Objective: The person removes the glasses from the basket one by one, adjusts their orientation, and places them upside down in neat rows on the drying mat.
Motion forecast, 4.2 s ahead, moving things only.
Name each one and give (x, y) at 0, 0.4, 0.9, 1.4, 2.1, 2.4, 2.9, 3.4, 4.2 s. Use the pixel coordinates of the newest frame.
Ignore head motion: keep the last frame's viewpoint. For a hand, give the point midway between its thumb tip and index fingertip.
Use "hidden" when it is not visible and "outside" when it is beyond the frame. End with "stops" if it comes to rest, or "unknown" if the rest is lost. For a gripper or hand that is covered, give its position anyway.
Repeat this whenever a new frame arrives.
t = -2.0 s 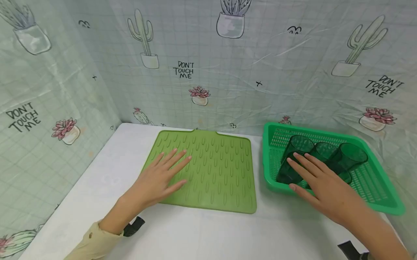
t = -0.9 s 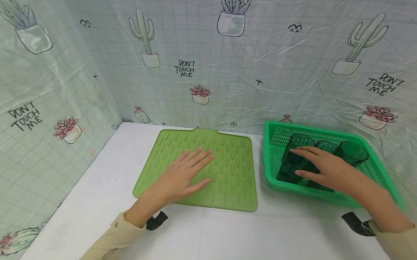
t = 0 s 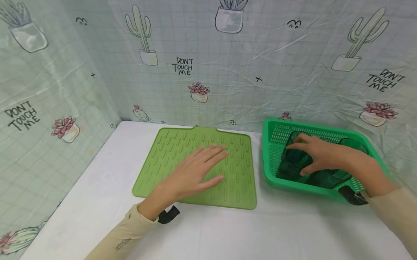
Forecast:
dark green translucent glass: (291, 165) (291, 165) (291, 165) (291, 165) (291, 164) (292, 165) (293, 158) (297, 149) (290, 141)
left hand: (225, 165) (231, 162) (244, 161) (256, 160) (262, 159) (267, 160) (271, 158) (270, 151) (270, 149)
right hand: (292, 163) (291, 164) (292, 164) (292, 165) (292, 165) (291, 165) (293, 153) (300, 140) (303, 133)

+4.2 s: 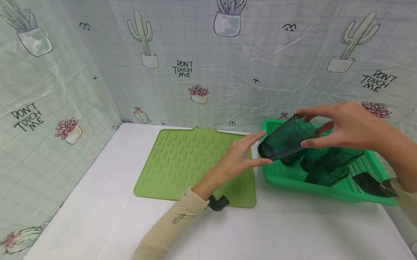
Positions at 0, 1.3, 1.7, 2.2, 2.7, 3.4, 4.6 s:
dark green translucent glass: (287, 139) (283, 138) (282, 142) (284, 149) (286, 154) (278, 144) (273, 144)
left hand: (268, 147) (269, 144) (270, 147) (275, 150) (276, 154) (263, 135) (265, 131)
right hand: (299, 131) (300, 131) (298, 135) (282, 148) (279, 153) (279, 146) (275, 146)

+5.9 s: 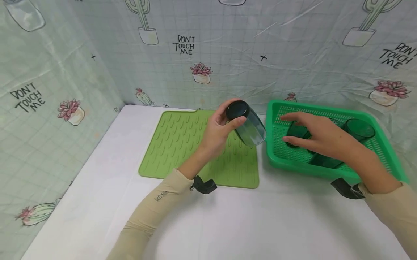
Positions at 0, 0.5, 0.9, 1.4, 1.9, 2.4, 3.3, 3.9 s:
dark green translucent glass: (246, 123) (227, 124) (216, 126) (204, 125) (196, 123) (188, 121) (180, 109) (180, 104)
left hand: (242, 108) (225, 112) (215, 114) (204, 113) (195, 112) (188, 109) (180, 96) (180, 90)
right hand: (282, 130) (292, 121) (295, 119) (300, 120) stops

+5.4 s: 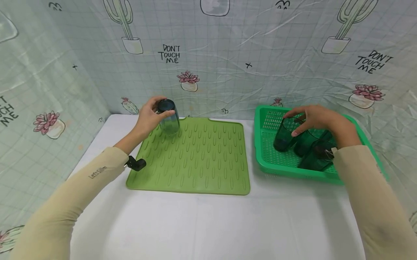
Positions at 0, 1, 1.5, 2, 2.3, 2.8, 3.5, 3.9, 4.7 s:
dark green translucent glass: (169, 118) (168, 119) (171, 119) (171, 112) (172, 113) (175, 121) stops

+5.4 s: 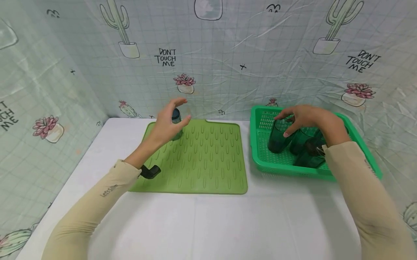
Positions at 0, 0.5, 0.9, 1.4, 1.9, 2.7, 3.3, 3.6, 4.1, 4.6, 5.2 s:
dark green translucent glass: (281, 135) (281, 135) (281, 136) (282, 136) (283, 134) (278, 130) (277, 129) (276, 128) (275, 126) (275, 126) (272, 122)
left hand: (187, 107) (201, 119) (210, 127) (226, 135) (231, 135) (235, 136) (243, 136) (247, 135) (258, 130) (262, 131) (257, 128)

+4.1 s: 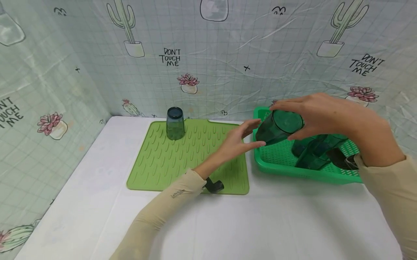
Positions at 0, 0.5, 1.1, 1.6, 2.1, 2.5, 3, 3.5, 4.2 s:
dark green translucent glass: (279, 127) (278, 128) (275, 124) (266, 126) (276, 138) (278, 140) (273, 137) (275, 132) (271, 129)
left hand: (262, 131) (265, 132) (261, 129) (257, 129) (266, 137) (268, 139) (267, 135) (260, 124) (258, 122)
right hand: (279, 127) (280, 128) (281, 124) (268, 121) (270, 134) (270, 138) (274, 139) (276, 134) (273, 132)

